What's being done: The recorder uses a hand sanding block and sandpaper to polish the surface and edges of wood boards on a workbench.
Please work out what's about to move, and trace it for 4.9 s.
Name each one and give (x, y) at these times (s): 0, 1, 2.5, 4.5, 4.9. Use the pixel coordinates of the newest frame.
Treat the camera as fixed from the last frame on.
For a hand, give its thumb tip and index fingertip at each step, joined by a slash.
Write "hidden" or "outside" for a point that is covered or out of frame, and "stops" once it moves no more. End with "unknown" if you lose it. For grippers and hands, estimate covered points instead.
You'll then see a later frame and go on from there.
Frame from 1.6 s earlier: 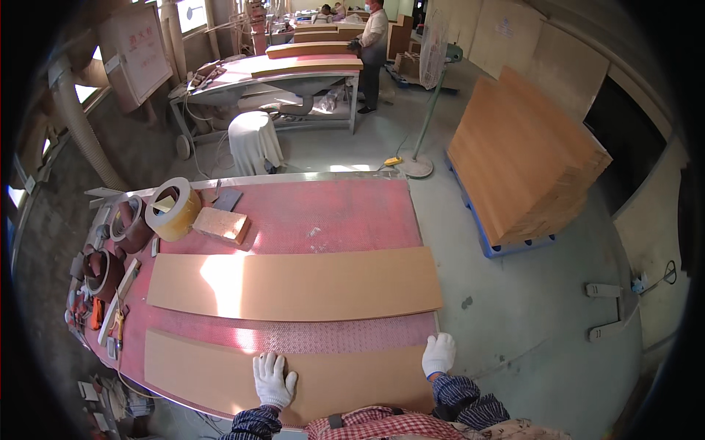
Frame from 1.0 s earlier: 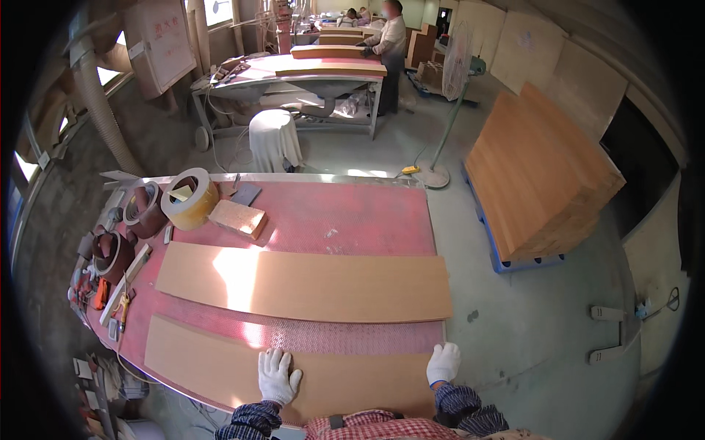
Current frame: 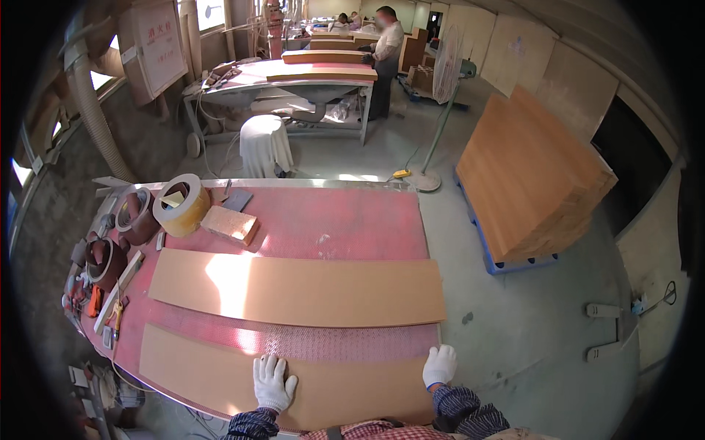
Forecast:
left hand: (296, 380)/(283, 363) (300, 409)/(273, 417) (303, 402)/(281, 412) (294, 410)/(274, 420) (299, 409)/(282, 419)
right hand: (435, 349)/(440, 350) (428, 343)/(431, 344) (436, 338)/(442, 335) (421, 347)/(427, 343) (424, 349)/(430, 345)

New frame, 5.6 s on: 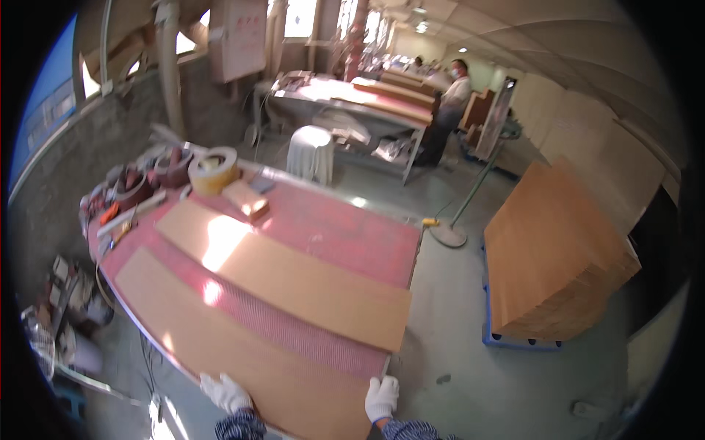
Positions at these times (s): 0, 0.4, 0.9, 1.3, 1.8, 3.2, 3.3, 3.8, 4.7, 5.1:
small piece of sandpaper: hidden (387, 377) (388, 397) (385, 396) (342, 382) hidden hidden (213, 283) (160, 243) (158, 244)
right hand: (373, 379)/(382, 381) (387, 380)/(388, 379) (390, 400)/(393, 395) (388, 399)/(392, 395) (345, 386)/(351, 382) (297, 352)/(304, 348) (285, 342)/(292, 337) (212, 282)/(220, 278) (159, 243)/(167, 243) (158, 247)/(166, 248)

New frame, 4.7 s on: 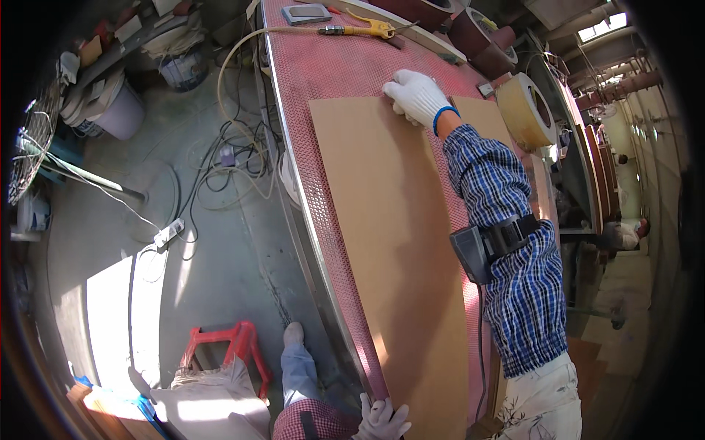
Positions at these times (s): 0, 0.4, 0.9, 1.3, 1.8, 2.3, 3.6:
small piece of sandpaper: (389, 86) (389, 87) (418, 216) (434, 349) (439, 422) hidden hidden
left hand: (409, 424)/(406, 408) (410, 423)/(405, 405) (398, 411)/(393, 390) (385, 397)/(380, 374) (373, 382)/(368, 352) (359, 348)/(351, 311) (398, 403)/(396, 373)
right hand: (390, 87)/(396, 96) (388, 92)/(393, 102) (418, 221)/(423, 219) (435, 354)/(440, 348) (438, 425)/(443, 424) (427, 426)/(431, 423) (418, 277)/(423, 274)

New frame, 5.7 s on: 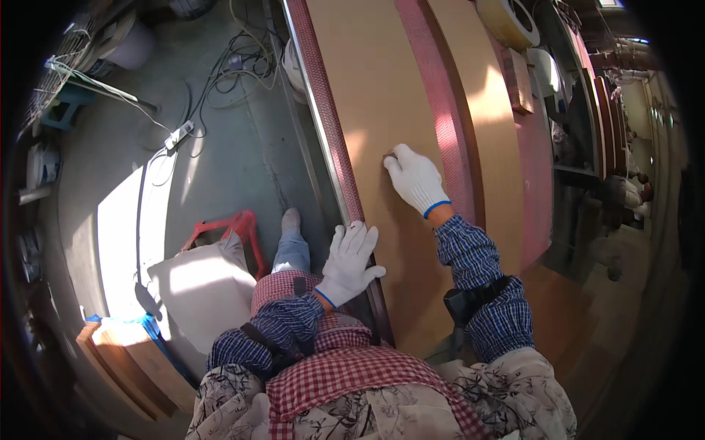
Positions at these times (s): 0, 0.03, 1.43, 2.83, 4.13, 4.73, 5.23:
long light-brown wood board: (394, 143) (394, 143) (394, 143) (394, 143) (390, 184) (407, 194) (417, 204)
small piece of sandpaper: (389, 157) (392, 171) hidden hidden hidden hidden hidden
left hand: (382, 277)/(374, 237) (380, 273)/(371, 232) (359, 220)/(345, 173) (397, 311)/(362, 298) (338, 159)/(334, 163) (344, 158)/(341, 161) (377, 131)/(378, 144)
right hand: (390, 160)/(396, 159) (392, 174)/(399, 173) (405, 343)/(411, 342) (347, 40)/(355, 42) (413, 346)/(415, 349) (432, 276)/(432, 279) (443, 288)/(443, 285)

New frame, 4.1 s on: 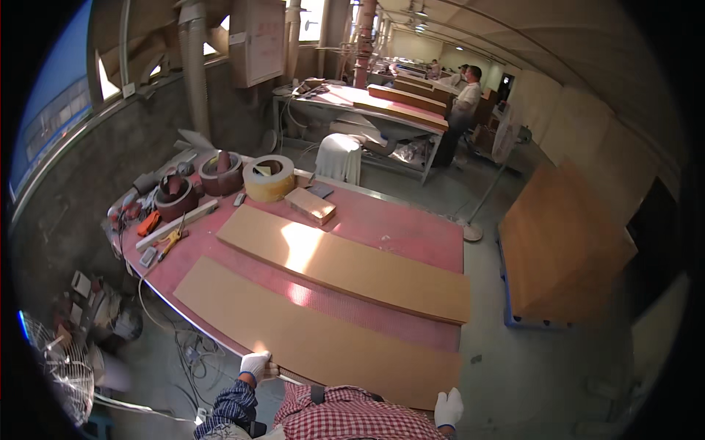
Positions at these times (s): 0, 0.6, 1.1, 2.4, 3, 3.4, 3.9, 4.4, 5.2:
long light-brown wood board: (308, 341) (316, 338) (322, 337) (342, 299) (345, 272) (351, 268) (354, 277) (349, 275) (354, 277)
left hand: (276, 354)/(277, 358) (271, 351)/(271, 354) (266, 327)/(276, 331) (273, 272)/(283, 277) (318, 270)/(321, 276) (326, 277)/(323, 284) (323, 283)/(321, 293) (314, 281)/(315, 288) (313, 285)/(315, 293)
right hand: (446, 394)/(453, 393) (385, 355)/(393, 355) (396, 353)/(400, 350) (467, 372)/(469, 375) (480, 320)/(484, 323) (484, 319)/(489, 325) (485, 325)/(490, 329) (491, 339)/(488, 342) (449, 320)/(445, 325)

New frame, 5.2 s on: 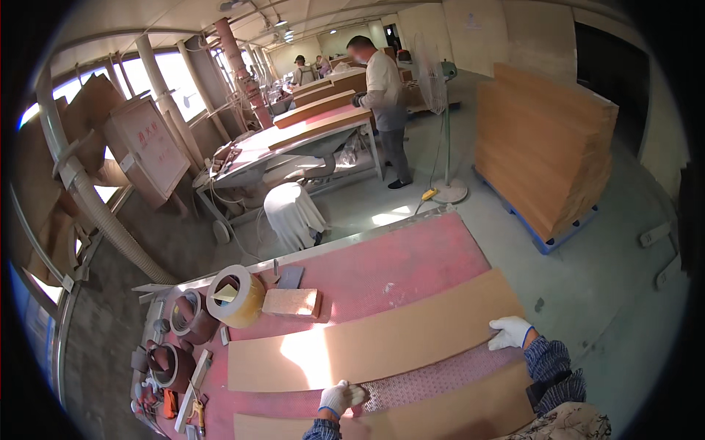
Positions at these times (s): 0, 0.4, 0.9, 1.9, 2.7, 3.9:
long light-brown wood board: (374, 346) (373, 347) (382, 345) (374, 346) (356, 352) (356, 352)
left hand: (344, 382)/(351, 385) (356, 384)/(361, 392) (371, 319)/(363, 318) (346, 334)/(333, 322) outside/(312, 437) outside
right hand: (492, 323)/(490, 327) (493, 331)/(490, 335) (405, 366)/(400, 369) (461, 367)/(459, 367) (532, 372)/(537, 369) (538, 376)/(546, 376)

